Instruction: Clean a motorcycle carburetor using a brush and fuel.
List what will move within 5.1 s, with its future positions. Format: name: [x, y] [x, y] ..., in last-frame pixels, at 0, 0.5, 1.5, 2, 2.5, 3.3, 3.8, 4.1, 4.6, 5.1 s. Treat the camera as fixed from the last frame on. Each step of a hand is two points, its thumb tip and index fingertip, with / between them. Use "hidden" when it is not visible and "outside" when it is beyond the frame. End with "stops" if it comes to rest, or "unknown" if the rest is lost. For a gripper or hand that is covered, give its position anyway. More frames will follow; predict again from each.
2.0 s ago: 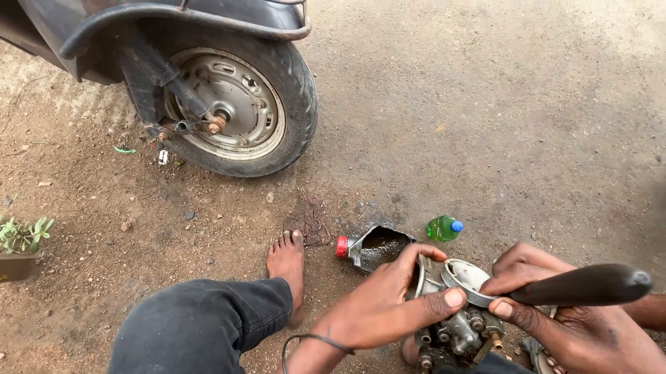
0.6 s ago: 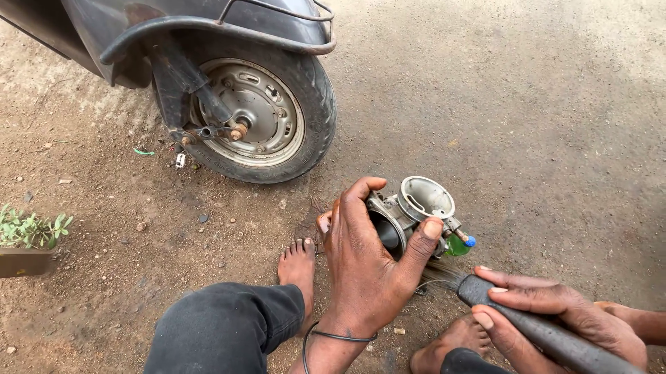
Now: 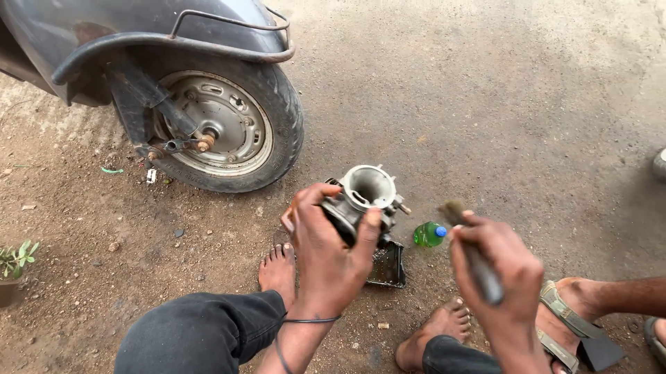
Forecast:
metal carburetor: [364, 206] [358, 204] [389, 213] [407, 236] [395, 240] [373, 234] [383, 249] [380, 222] [397, 255] [378, 241]
black-handled brush: [475, 258] [505, 284] [434, 258] [468, 260] [510, 239] [522, 316] [500, 273] [572, 246] [520, 267] [454, 294]
left hand: [378, 217]/[334, 193] [356, 199]/[320, 180] [379, 202]/[344, 186] [429, 245]/[380, 173] [385, 275]/[398, 194] [385, 265]/[376, 190] [400, 302]/[386, 206] [400, 272]/[386, 189] [411, 286]/[396, 204] [396, 253]/[383, 200]
right hand: [449, 242]/[458, 231] [458, 275]/[465, 256] [396, 246]/[405, 216] [429, 256]/[437, 222] [545, 240]/[493, 217] [484, 297]/[455, 259] [437, 261]/[434, 246] [518, 230]/[517, 215] [479, 238]/[485, 226] [432, 281]/[441, 267]

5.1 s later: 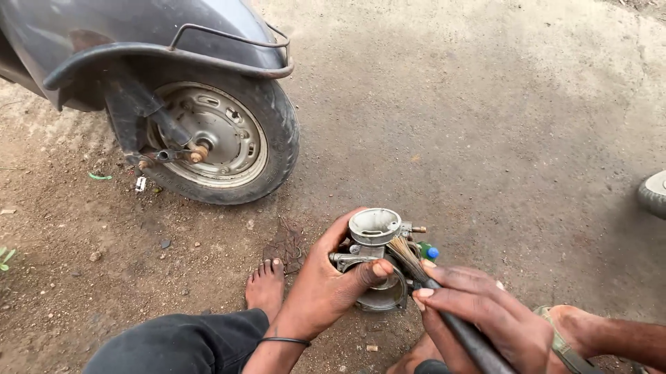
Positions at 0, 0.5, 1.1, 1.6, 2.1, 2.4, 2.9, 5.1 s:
black-handled brush: [450, 314] [512, 320] [484, 319] [471, 304] [500, 306] [513, 306] [534, 284] [427, 322]
left hand: [394, 270]/[380, 215] [389, 267]/[367, 212] [395, 278]/[364, 212] [397, 287]/[364, 213] [400, 284]/[365, 212] [389, 273]/[364, 213] [351, 231]/[364, 231] unknown
right hand: [428, 299]/[437, 286] [446, 297]/[451, 287] [425, 284]/[427, 274] [419, 279]/[418, 269] [421, 278]/[421, 271] [430, 279]/[430, 271] [459, 259]/[463, 252] [425, 314]/[434, 310]

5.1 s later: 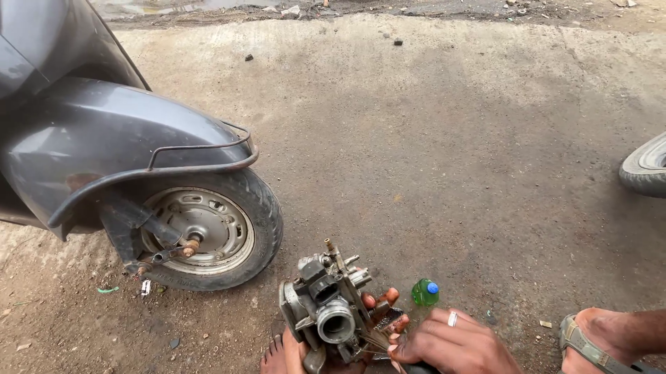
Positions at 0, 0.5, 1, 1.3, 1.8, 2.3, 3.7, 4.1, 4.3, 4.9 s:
metal carburetor: hidden hidden [358, 327] [364, 327] [367, 325] [372, 329] [366, 326] [352, 315] [344, 316] [355, 322]
black-handled brush: [406, 363] [472, 355] [539, 361] [517, 345] [512, 335] [495, 340] [468, 342] [420, 365] [521, 334] [482, 358]
right hand: [403, 355]/[408, 348] [437, 349]/[444, 347] [498, 369]/outside [412, 339]/[422, 333] [443, 320]/[438, 300] [406, 344]/[405, 332] [411, 347]/[403, 326] [418, 353]/[403, 333] [424, 346]/[426, 337] [407, 319]/[414, 305]

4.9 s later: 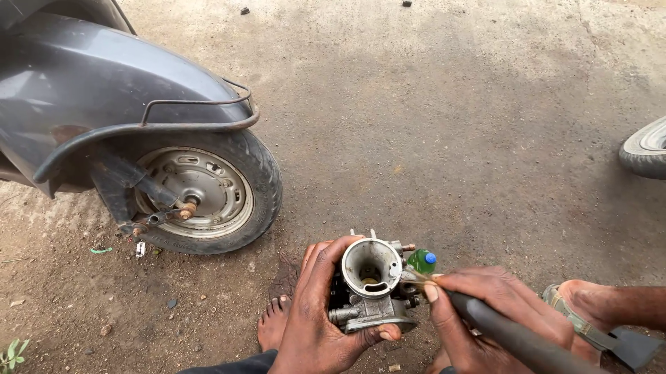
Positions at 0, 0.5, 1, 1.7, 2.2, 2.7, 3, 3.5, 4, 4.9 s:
metal carburetor: [373, 288] [369, 289] [368, 289] [371, 271] [341, 301] [351, 298] [350, 304] [342, 293] [339, 288] [333, 296]
black-handled brush: [502, 330] [513, 334] [517, 325] [511, 251] [406, 295] [369, 284] stops
green plastic bottle with blue cap: [421, 262] [421, 262] [421, 262] [421, 262] [421, 262] [419, 236] [430, 242] [444, 355] [407, 318] [385, 302]
left hand: [407, 339]/[360, 241] [400, 337]/[361, 244] [392, 334]/[359, 247] [356, 287]/[362, 234] [303, 300]/[298, 282] [295, 287]/[292, 269] [306, 286]/[293, 276] [345, 299]/[339, 276] [348, 295]/[335, 274] [353, 304]/[321, 282]
right hand: [428, 288]/[436, 274] [423, 295]/[427, 282] [419, 303]/[419, 286] [436, 244]/[438, 235] [410, 292]/[411, 289] [433, 267]/[456, 256] [467, 260]/[466, 246] [524, 357]/[507, 336] [441, 362]/[442, 352] [418, 349]/[428, 336]

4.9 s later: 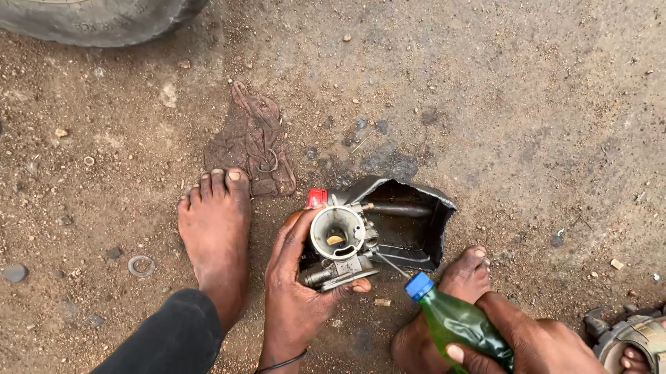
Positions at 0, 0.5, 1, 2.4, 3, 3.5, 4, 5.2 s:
metal carburetor: [339, 249] [311, 268] [320, 282] [327, 267] [332, 258] [344, 248] [343, 246] [345, 241]
green plastic bottle with blue cap: [463, 325] [460, 337] [480, 322] [477, 320] [466, 319] [470, 334] [470, 328] [474, 322]
left hand: [379, 284]/[320, 207] [307, 244]/[271, 200] [306, 315]/[312, 235] [324, 301]/[309, 226] [347, 288]/[315, 226] [294, 246]/[336, 230] stops
right hand: [461, 353]/[477, 321] [486, 348]/[493, 326] [508, 338]/[510, 317] [500, 346]/[506, 322] [512, 351]/[504, 313] [504, 348]/[502, 315] [497, 346]/[500, 317] [498, 347]/[500, 322]

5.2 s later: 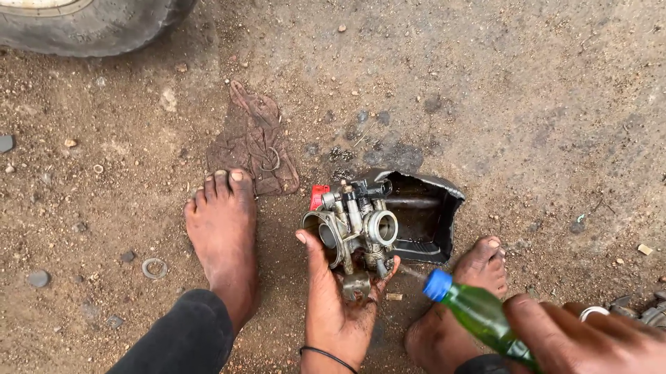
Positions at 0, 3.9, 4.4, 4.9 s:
metal carburetor: [352, 233] [351, 306] [351, 301] [333, 290]
left hand: [298, 238]/[344, 219] [237, 197]/[233, 172] [238, 195]/[233, 173] [241, 193]/[236, 172]

